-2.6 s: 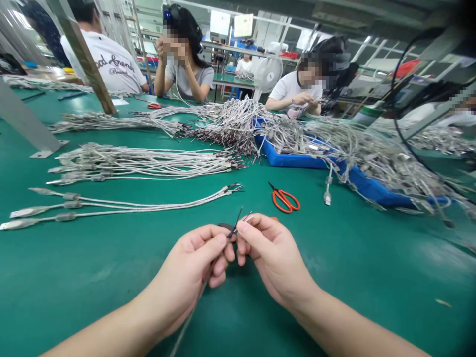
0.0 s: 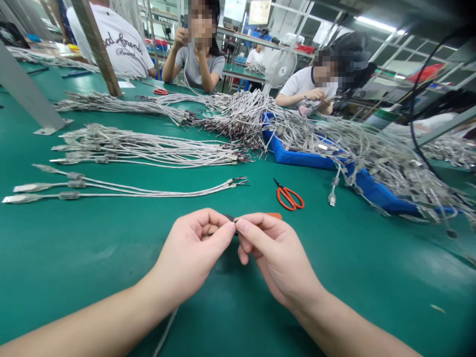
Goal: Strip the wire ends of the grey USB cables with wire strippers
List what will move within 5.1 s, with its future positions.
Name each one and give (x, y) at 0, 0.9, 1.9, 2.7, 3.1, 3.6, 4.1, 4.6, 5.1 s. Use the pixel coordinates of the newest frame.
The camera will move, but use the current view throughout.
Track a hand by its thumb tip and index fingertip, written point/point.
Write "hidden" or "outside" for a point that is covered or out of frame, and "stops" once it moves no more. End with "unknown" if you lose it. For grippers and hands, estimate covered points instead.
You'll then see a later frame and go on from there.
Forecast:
grey USB cable: (170, 322) (169, 321) (174, 309) (175, 313) (173, 317) (172, 322) (184, 309) (185, 307) (186, 312)
right hand: (239, 220)/(237, 225) (239, 218)/(239, 227) (252, 208)/(236, 220) (253, 215)/(240, 219) (248, 218)/(241, 224) (242, 215)/(241, 227) stops

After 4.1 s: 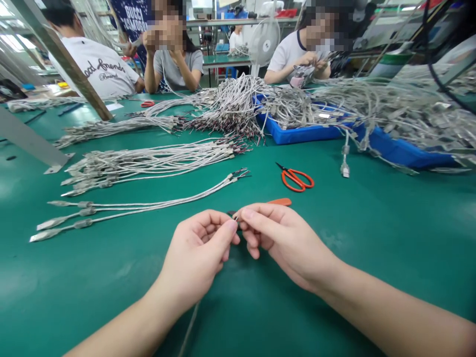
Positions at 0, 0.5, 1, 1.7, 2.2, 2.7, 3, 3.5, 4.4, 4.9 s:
grey USB cable: (193, 317) (194, 316) (196, 320) (202, 314) stops
left hand: (239, 218)/(234, 233) (239, 219)/(234, 231) (242, 218)/(240, 231) (241, 220)/(239, 236) (240, 219)/(236, 237) (239, 220)/(236, 237) (241, 219)/(236, 240) (230, 220)/(233, 220) (236, 217)/(231, 230) (235, 216)/(232, 229)
right hand: (241, 211)/(237, 224) (241, 213)/(234, 222) (239, 212)/(241, 221) (240, 210)/(242, 228) (242, 212)/(237, 223) (244, 209)/(239, 222) (237, 216)/(235, 224) (242, 209)/(245, 221) (241, 213)/(235, 221) (239, 214)/(231, 216)

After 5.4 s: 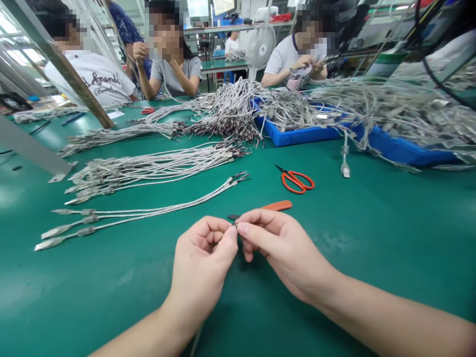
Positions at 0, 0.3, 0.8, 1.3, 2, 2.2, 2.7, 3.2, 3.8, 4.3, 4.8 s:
grey USB cable: (198, 337) (196, 345) (199, 338) (201, 330) (202, 324) (200, 328) (182, 319) (174, 318) (178, 314) stops
orange-handled wire strippers: (260, 214) (260, 214) (260, 214) (260, 214) (260, 214) (260, 214) (258, 226) (228, 221) (229, 225) stops
left hand: (237, 225)/(236, 235) (238, 228)/(237, 238) (237, 226)/(235, 234) (238, 225)/(237, 236) (237, 223)/(236, 233) (247, 230)/(247, 243) (209, 202)/(215, 211) (198, 196)/(207, 203) (204, 200)/(208, 205) stops
right hand: (236, 223)/(237, 229) (236, 223)/(240, 231) (237, 223)/(241, 233) (237, 221)/(240, 227) (234, 219)/(237, 226) (235, 214)/(235, 217) (270, 246)/(258, 205) (226, 214)/(229, 226) (228, 227)/(230, 236) (226, 231)/(228, 233) (228, 233)/(233, 238)

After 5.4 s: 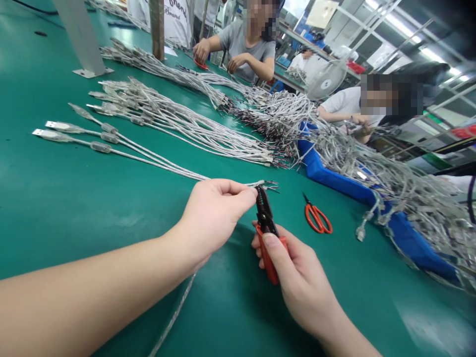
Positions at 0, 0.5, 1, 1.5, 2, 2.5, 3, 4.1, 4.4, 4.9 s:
right hand: (264, 233)/(253, 239) (264, 234)/(252, 236) (263, 232)/(250, 233) (266, 233)/(255, 240) (264, 233)/(254, 237) (264, 231)/(258, 246) (266, 231)/(259, 244) (265, 230)/(259, 244) (265, 232)/(260, 248) (266, 232)/(261, 249)

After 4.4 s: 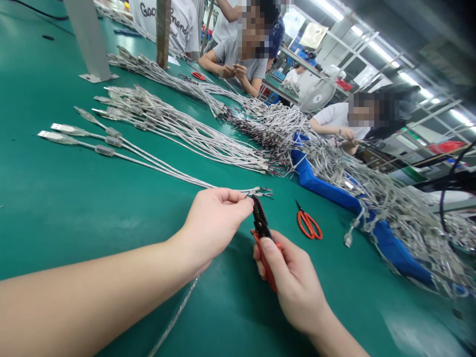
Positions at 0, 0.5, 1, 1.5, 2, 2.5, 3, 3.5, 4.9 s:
grey USB cable: (190, 293) (189, 292) (189, 293) (209, 276) (225, 265) (216, 271) (175, 310) (171, 325) (184, 299)
orange-handled wire strippers: (263, 235) (264, 234) (270, 233) (298, 237) (304, 249) (301, 250) (301, 263) (302, 261) (280, 241)
left hand: (256, 197)/(252, 207) (256, 196)/(251, 206) (260, 194)/(261, 209) (280, 210)/(271, 219) (288, 227)/(272, 235) (276, 235)/(266, 243) (265, 259)/(263, 268) (273, 252)/(271, 260) (274, 206)/(257, 217)
right hand: (261, 237)/(256, 253) (263, 237)/(257, 253) (261, 236)/(260, 224) (280, 244)/(295, 216) (289, 252)/(308, 223) (288, 255)/(302, 224) (287, 264)/(300, 235) (285, 268)/(296, 234) (278, 245)/(265, 227)

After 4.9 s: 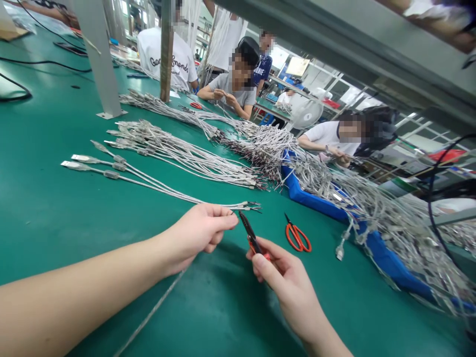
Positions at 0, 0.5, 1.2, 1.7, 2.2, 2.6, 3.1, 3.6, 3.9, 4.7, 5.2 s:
grey USB cable: (165, 296) (164, 297) (144, 331) (141, 342) (176, 312) (189, 312) (221, 294) (209, 302) (202, 297) (219, 293) (226, 293)
orange-handled wire strippers: (257, 249) (257, 256) (267, 258) stops
left hand: (245, 216)/(233, 227) (245, 225)/(238, 232) (251, 258)/(251, 269) (253, 252)/(251, 264) (257, 244)/(251, 245) (261, 250)/(251, 253) (263, 256)/(256, 263) (254, 224)/(245, 233) (253, 218)/(244, 229) (267, 246)/(258, 255) (267, 250)/(253, 261)
right hand: (252, 252)/(247, 238) (251, 271)/(253, 236) (261, 267)/(256, 266) (275, 252)/(271, 254) (263, 242)/(253, 233) (262, 248)/(255, 250) (268, 249)/(260, 244) (232, 249)/(226, 260) (235, 242)/(228, 241) (265, 234)/(258, 239) (266, 240)/(260, 241)

